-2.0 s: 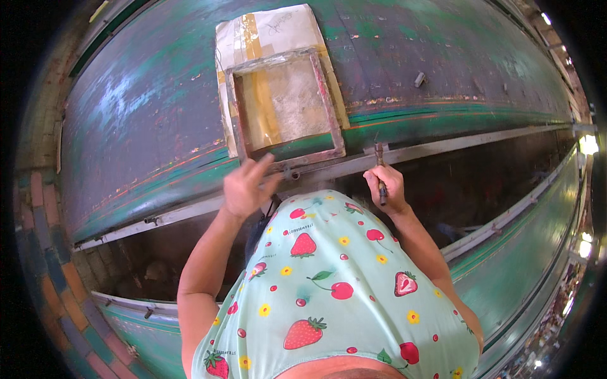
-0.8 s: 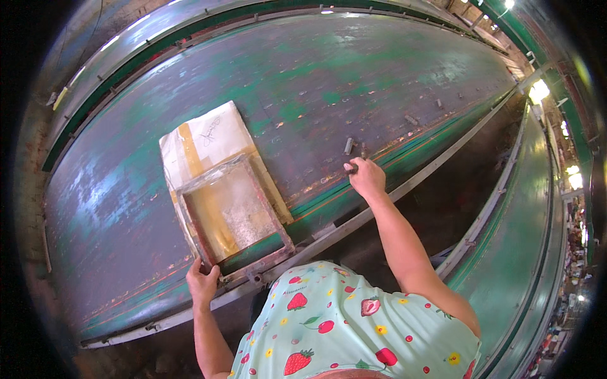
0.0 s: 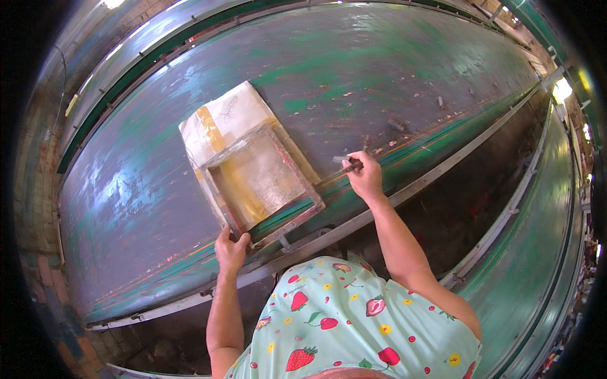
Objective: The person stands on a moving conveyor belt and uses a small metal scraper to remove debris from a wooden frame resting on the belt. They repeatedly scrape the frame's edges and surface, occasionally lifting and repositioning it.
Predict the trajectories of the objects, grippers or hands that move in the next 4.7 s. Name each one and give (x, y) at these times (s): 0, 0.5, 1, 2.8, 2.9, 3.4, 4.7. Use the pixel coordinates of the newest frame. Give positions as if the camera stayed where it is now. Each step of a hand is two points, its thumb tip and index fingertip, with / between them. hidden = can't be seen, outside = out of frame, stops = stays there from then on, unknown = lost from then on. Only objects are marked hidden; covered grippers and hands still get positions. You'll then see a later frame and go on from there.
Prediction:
wooden screen frame: (262, 185) (328, 162) (324, 163) (199, 234) (197, 235) (195, 233) (236, 190)
white cardboard sheet with yellow tape: (239, 137) (301, 118) (297, 119) (181, 190) (180, 189) (178, 185) (216, 144)
metal T-handle tool: (356, 165) (424, 172) (413, 186) (338, 224) (340, 222) (358, 209) (380, 212)
small metal stop clamp: (340, 159) (405, 171) (392, 186) (309, 229) (310, 228) (332, 212) (360, 215)
left hand: (245, 234)/(238, 232) (312, 208)/(295, 199) (305, 205)/(285, 192) (183, 272)/(175, 263) (182, 273)/(177, 263) (180, 271)/(179, 266) (216, 231)/(213, 228)
right hand: (343, 162)/(350, 158) (415, 159)/(413, 164) (403, 171)/(402, 173) (319, 214)/(327, 205) (322, 213)/(329, 204) (342, 198)/(347, 191) (367, 202)/(370, 196)

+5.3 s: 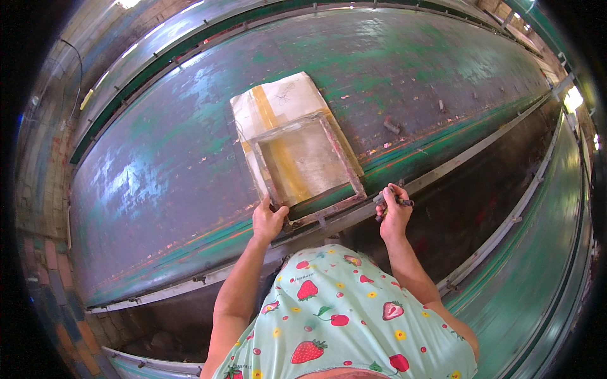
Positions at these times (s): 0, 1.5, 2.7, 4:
wooden screen frame: (306, 168) (320, 167) (318, 160) (318, 160)
metal T-handle tool: (398, 199) (365, 223) (347, 217) (355, 236)
small metal stop clamp: (379, 198) (357, 223) (342, 215) hidden
left hand: (285, 209)/(273, 196) (302, 205)/(282, 189) (315, 219)/(317, 202) (330, 220)/(340, 209)
right hand: (387, 187)/(390, 184) (356, 221)/(359, 210) (345, 221)/(344, 210) (351, 241)/(353, 228)

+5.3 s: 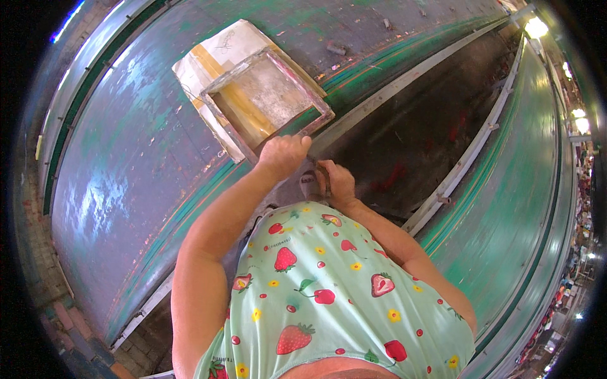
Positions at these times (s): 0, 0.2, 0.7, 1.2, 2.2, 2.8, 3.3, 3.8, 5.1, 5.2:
metal T-handle tool: (322, 174) (329, 173) (323, 173) (322, 172) (322, 168) (318, 169) (327, 177) (349, 177) (396, 111) (398, 108)
left hand: (298, 151)/(299, 147) (298, 151)/(299, 147) (297, 149)/(299, 145) (301, 153)/(302, 147) (294, 154)/(307, 139) (296, 154)/(302, 144) (295, 157)/(301, 147) (302, 184)/(291, 178) (496, 241)/(494, 212) (472, 192)/(473, 185)
right hand: (318, 171)/(318, 163) (318, 168)/(318, 170) (323, 178)/(323, 168) (323, 169)/(322, 159) (322, 175)/(324, 167) (319, 171)/(319, 164) (313, 172)/(315, 171) (337, 176)/(339, 172) (384, 103)/(387, 89) (386, 97)/(385, 84)

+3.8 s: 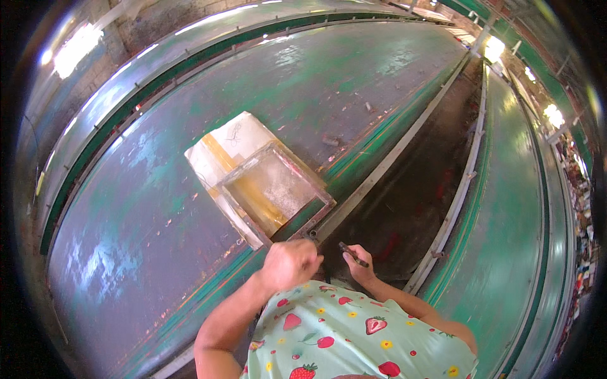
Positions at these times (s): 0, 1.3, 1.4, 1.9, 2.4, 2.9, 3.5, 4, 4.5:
wooden screen frame: (275, 191) (275, 191) (275, 191) (275, 191) (270, 192) (325, 142) (358, 127) stops
white cardboard sheet with yellow tape: (243, 161) (243, 161) (243, 161) (243, 161) (242, 161) (287, 123) (321, 109) stops
metal T-handle tool: (353, 254) (386, 190) (388, 187) (345, 160) (329, 147) (389, 128) (418, 129) (413, 133) (412, 141)
small metal stop clamp: (331, 141) (331, 141) (331, 141) (331, 141) (328, 142) (383, 130) (413, 128) (403, 128) (403, 135)
left hand: (320, 265)/(310, 261) (472, 270)/(469, 252) (450, 244)/(451, 239) (248, 240)/(237, 239) (252, 238)/(243, 228) (316, 177)/(301, 174) (355, 156)/(341, 158) (358, 156)/(332, 152) (359, 153)/(334, 150)
right hand: (342, 254)/(343, 251) (376, 185)/(376, 172) (376, 180)/(375, 168) (342, 159)/(339, 149) (332, 151)/(330, 145) (378, 131)/(384, 129) (409, 128)/(410, 125) (402, 132)/(400, 124) (404, 141)/(402, 132)

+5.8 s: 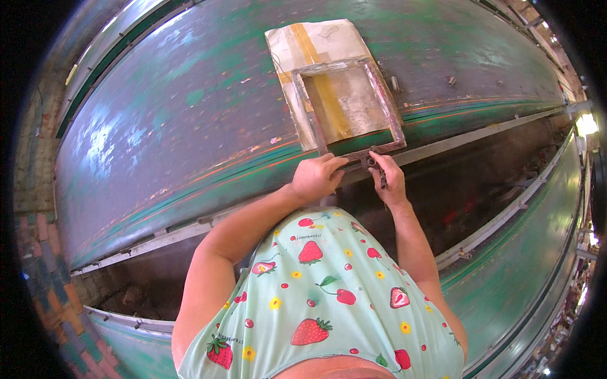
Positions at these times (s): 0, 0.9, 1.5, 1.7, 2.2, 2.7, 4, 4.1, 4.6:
metal T-handle tool: (380, 174) (372, 185) (373, 190) (376, 191) (372, 188) (373, 194) (370, 190) (370, 196) (373, 191)
left hand: (341, 175)/(346, 160) (359, 165)/(366, 155) (364, 167)/(365, 158) (363, 167)/(366, 156) (361, 159)/(367, 153) (360, 164)/(364, 160) (354, 167)/(366, 159) stops
right hand: (375, 167)/(374, 153) (373, 192)/(375, 183) (369, 183)/(363, 184) (372, 186)/(368, 186) (373, 193)/(377, 185) (368, 187)/(372, 186) (370, 193)/(374, 186) (369, 190)/(373, 186) (365, 185)/(365, 190)

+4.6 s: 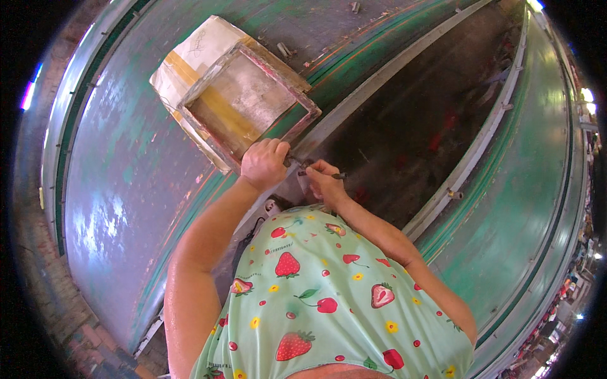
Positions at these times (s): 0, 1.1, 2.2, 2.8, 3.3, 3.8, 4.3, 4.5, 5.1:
wooden screen frame: (249, 102) (249, 102) (245, 106) (244, 105) (243, 104) (253, 82) (333, 21) (341, 18) (361, 18)
white cardboard sheet with yellow tape: (216, 74) (216, 74) (211, 72) (211, 70) (211, 70) (215, 54) (286, 4) (294, 0) outside
metal T-handle tool: (319, 171) (308, 196) (394, 84) (289, 56) (303, 52) (364, 20) outside (410, 1) outside
small metal stop clamp: (284, 50) (284, 50) (284, 50) (281, 50) (328, 24) (364, 10) (391, 2) stops
small metal stop clamp: (356, 8) (356, 8) (356, 8) (356, 8) (356, 8) (360, 3) outside outside hidden
left hand: (280, 159)/(285, 150) (222, 179)/(223, 178) (240, 167)/(223, 158) (241, 171)/(226, 166) (241, 173)/(228, 161) (234, 159)/(228, 151) (325, 72)/(315, 67) (334, 67)/(322, 60) (360, 55)/(330, 51)
right hand: (307, 170)/(310, 174) (299, 195)/(292, 195) (381, 83)/(376, 76) (285, 57)/(290, 51) (304, 51)/(293, 39) (363, 17)/(353, 6) (398, 1)/outside outside (393, 3)/outside

